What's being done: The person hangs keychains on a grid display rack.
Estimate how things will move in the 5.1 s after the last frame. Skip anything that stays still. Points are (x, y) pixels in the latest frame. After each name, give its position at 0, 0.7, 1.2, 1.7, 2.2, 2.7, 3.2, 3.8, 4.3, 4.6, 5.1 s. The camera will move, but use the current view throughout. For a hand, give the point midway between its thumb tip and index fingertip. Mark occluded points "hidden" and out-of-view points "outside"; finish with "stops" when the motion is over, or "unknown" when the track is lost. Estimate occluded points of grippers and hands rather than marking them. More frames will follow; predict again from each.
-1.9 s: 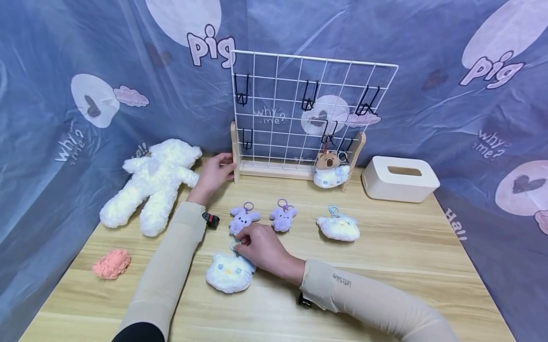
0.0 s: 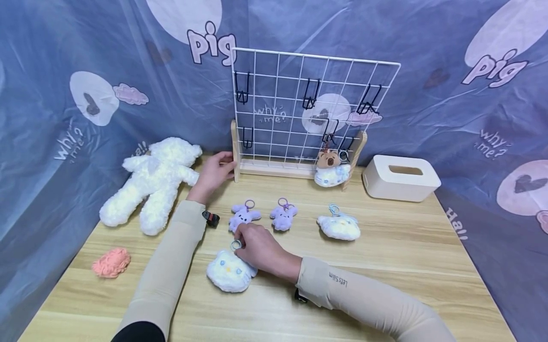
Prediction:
white plush cat keychain: (231, 271) (231, 272) (231, 271) (232, 266) (233, 255) (237, 241) (237, 233) (243, 218) (249, 205) (251, 194) (259, 186)
right hand: (241, 249) (240, 249) (240, 245) (240, 238) (240, 231) (238, 227) (239, 218) (249, 197) (255, 179) (259, 171) (268, 163)

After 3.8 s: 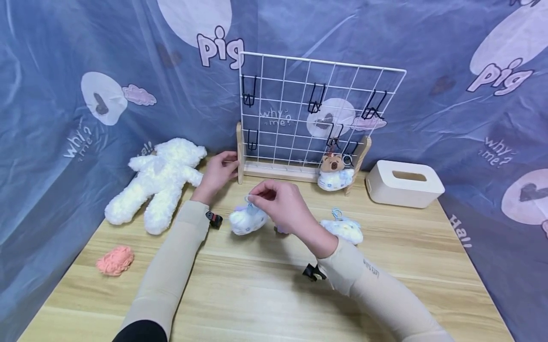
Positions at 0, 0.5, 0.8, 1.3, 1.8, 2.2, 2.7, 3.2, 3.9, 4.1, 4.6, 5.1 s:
white plush cat keychain: (247, 219) (254, 206) (256, 195) (264, 188) (266, 183) (263, 179) (256, 173) (254, 172) (253, 172) stops
right hand: (254, 199) (260, 180) (264, 173) (272, 165) (275, 160) (272, 157) (264, 152) (260, 150) stops

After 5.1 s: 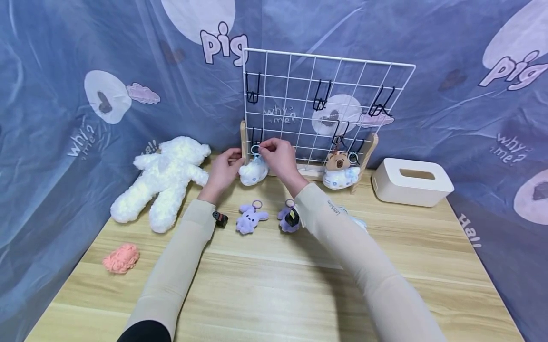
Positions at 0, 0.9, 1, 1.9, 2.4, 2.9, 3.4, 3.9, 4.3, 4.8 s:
right hand: (264, 147) (287, 161) (293, 162) (346, 189) (352, 206) (352, 216) (351, 217) (352, 216) (352, 214) (353, 206)

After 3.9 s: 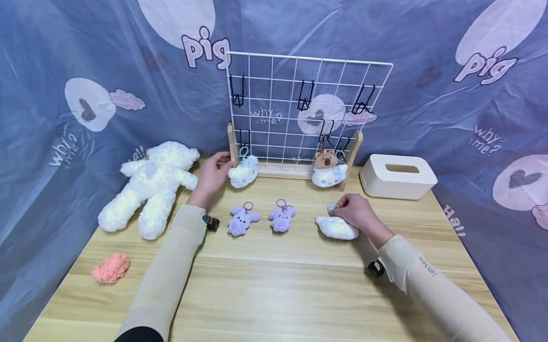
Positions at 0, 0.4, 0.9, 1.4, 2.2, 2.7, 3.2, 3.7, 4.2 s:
white plush cat keychain: (337, 227) (337, 227) (337, 227) (336, 225) (338, 211) (339, 198) (345, 182) (352, 170) (360, 151)
right hand: (341, 212) (341, 211) (342, 203) (345, 196) (352, 187) (356, 178) (364, 160) (373, 138) (382, 115)

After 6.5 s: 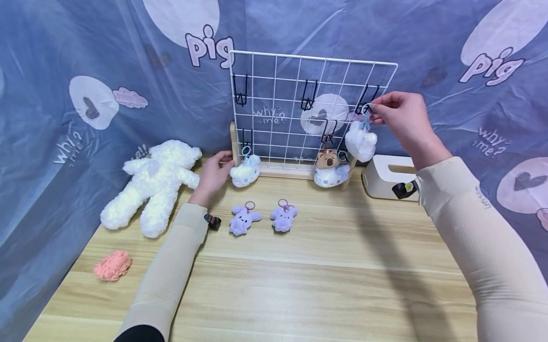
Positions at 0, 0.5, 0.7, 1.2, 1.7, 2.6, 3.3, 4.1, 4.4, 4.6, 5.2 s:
right hand: (378, 102) (380, 105) (382, 108) (379, 138) (336, 172) (291, 192) (287, 203) stops

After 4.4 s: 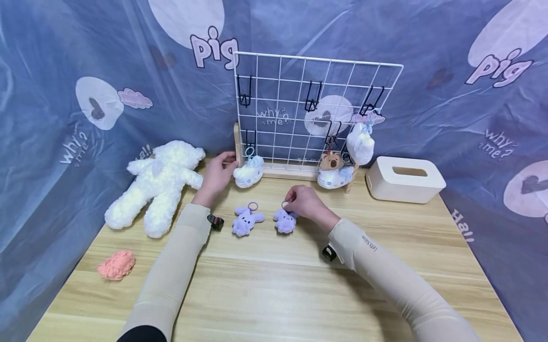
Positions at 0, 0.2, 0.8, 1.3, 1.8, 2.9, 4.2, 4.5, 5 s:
purple plush bunny keychain: (285, 221) (285, 221) (286, 221) (287, 220) (288, 221) (295, 195) (309, 151) (310, 141) (312, 133)
right hand: (291, 206) (291, 206) (289, 208) (292, 205) (299, 202) (307, 181) (322, 128) (325, 116) (325, 106)

